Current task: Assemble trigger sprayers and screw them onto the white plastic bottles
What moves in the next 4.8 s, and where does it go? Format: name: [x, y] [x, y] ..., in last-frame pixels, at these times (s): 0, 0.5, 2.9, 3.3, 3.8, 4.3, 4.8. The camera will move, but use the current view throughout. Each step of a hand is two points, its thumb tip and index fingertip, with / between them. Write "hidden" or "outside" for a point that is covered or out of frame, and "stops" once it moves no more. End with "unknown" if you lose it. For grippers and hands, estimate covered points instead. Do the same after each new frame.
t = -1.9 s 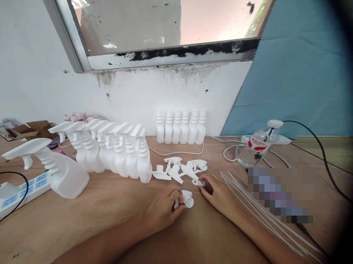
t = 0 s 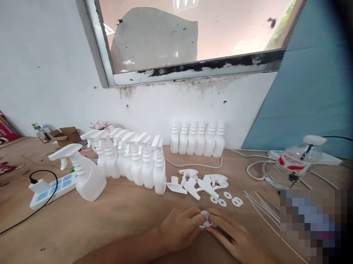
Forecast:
thin translucent dip tube: hidden hidden hidden [267, 190] [258, 196] [249, 203] [245, 218]

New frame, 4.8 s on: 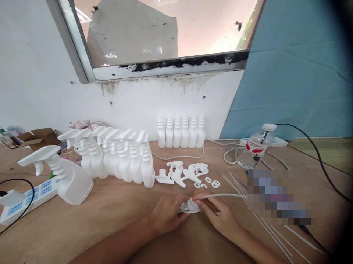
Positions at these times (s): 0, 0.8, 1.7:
thin translucent dip tube: [220, 195] [213, 182] [221, 183]
right hand: [198, 200]/[194, 202] [198, 201]/[198, 208] [198, 202]/[197, 206]

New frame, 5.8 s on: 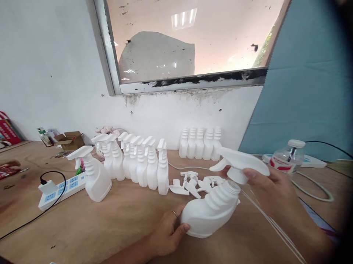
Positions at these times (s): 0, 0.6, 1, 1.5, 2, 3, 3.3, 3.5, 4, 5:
white trigger sprayer head: [238, 164] [221, 178] [209, 178] [205, 179] [204, 178] [208, 183] [206, 183] [205, 182] [206, 185] [207, 185]
white plastic bottle: [210, 213] [209, 218] [202, 218] [199, 219] [199, 219] [199, 219] [197, 219] [197, 219] [198, 220] [200, 224]
left hand: [190, 226]/[194, 207] [195, 235]/[198, 209] [210, 178]/[212, 166] [203, 178]/[204, 172] [199, 175]/[203, 169] [202, 179]/[208, 175] [202, 180]/[206, 174] [201, 180]/[205, 175] [201, 180]/[207, 177] [195, 178]/[202, 164]
right hand: [237, 170]/[228, 169] [221, 184]/[210, 180] [209, 182]/[202, 177] [207, 191]/[197, 190] [204, 195]/[197, 196] [203, 196]/[196, 186] [199, 194]/[195, 187] [201, 194]/[195, 183] [202, 197]/[195, 180] [197, 199]/[195, 199]

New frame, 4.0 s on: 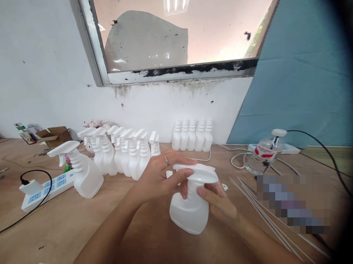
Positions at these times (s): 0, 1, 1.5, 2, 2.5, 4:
white trigger sprayer head: [197, 175] [199, 175] [198, 182] [87, 160] [82, 148] [73, 149]
white plastic bottle: [190, 208] [192, 212] [191, 219] [109, 190] [98, 176] [98, 176]
white ring gasket: hidden hidden hidden [205, 188] [205, 188] [199, 198]
left hand: [193, 170]/[199, 167] [188, 168]/[195, 155] [191, 178]/[193, 166] [85, 160]/[81, 158] [86, 148]/[81, 147] [177, 189]/[177, 175]
right hand: [194, 187]/[187, 171] [189, 190]/[187, 189] [184, 201]/[174, 189] [185, 232]/[176, 211] [187, 232]/[177, 215] [200, 202]/[191, 195]

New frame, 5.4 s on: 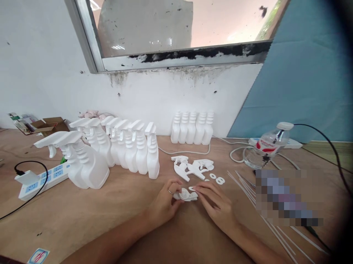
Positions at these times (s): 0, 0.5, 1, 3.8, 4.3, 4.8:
white ring gasket: [192, 188] [185, 190] [185, 191] hidden hidden hidden
right hand: [200, 193]/[193, 189] [194, 200]/[184, 191] [191, 202]/[183, 193] [246, 193]/[250, 199] [249, 195]/[253, 205] [256, 209]/[261, 217]

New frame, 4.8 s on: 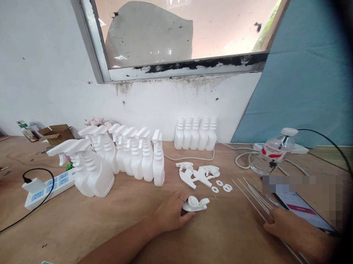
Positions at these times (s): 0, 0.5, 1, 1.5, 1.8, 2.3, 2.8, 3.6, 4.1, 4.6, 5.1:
white trigger sprayer head: [195, 205] [195, 205] [195, 205] [195, 205] [193, 206] [193, 204] [193, 205] [200, 200] [246, 175] [272, 177] [299, 175]
white plastic bottle: [179, 135] [179, 135] [179, 135] [179, 135] [179, 135] [179, 135] [179, 135] [179, 135] [183, 133] [179, 133] [199, 152]
thin translucent dip tube: [268, 219] [233, 172] [218, 166] [221, 168] [231, 200] [223, 176] [222, 182] [190, 168] [227, 156] [251, 154] [262, 153]
left hand: [194, 215]/[194, 204] [195, 215]/[194, 204] [194, 215]/[196, 200] [194, 215]/[196, 200] [196, 215]/[196, 204] [196, 214]/[195, 203] [198, 215]/[200, 200] [201, 205]/[200, 201] [189, 145]/[185, 142] [180, 142]/[176, 140] [184, 163]/[185, 157]
right hand: [270, 219]/[276, 229] [217, 192]/[214, 182] [196, 187]/[197, 193] [197, 192]/[196, 196] [199, 203]/[196, 208] [198, 197]/[195, 199] [195, 198]/[187, 196] [210, 201]/[206, 183] [256, 179]/[256, 176] [282, 174]/[280, 173] [300, 175]/[304, 174]

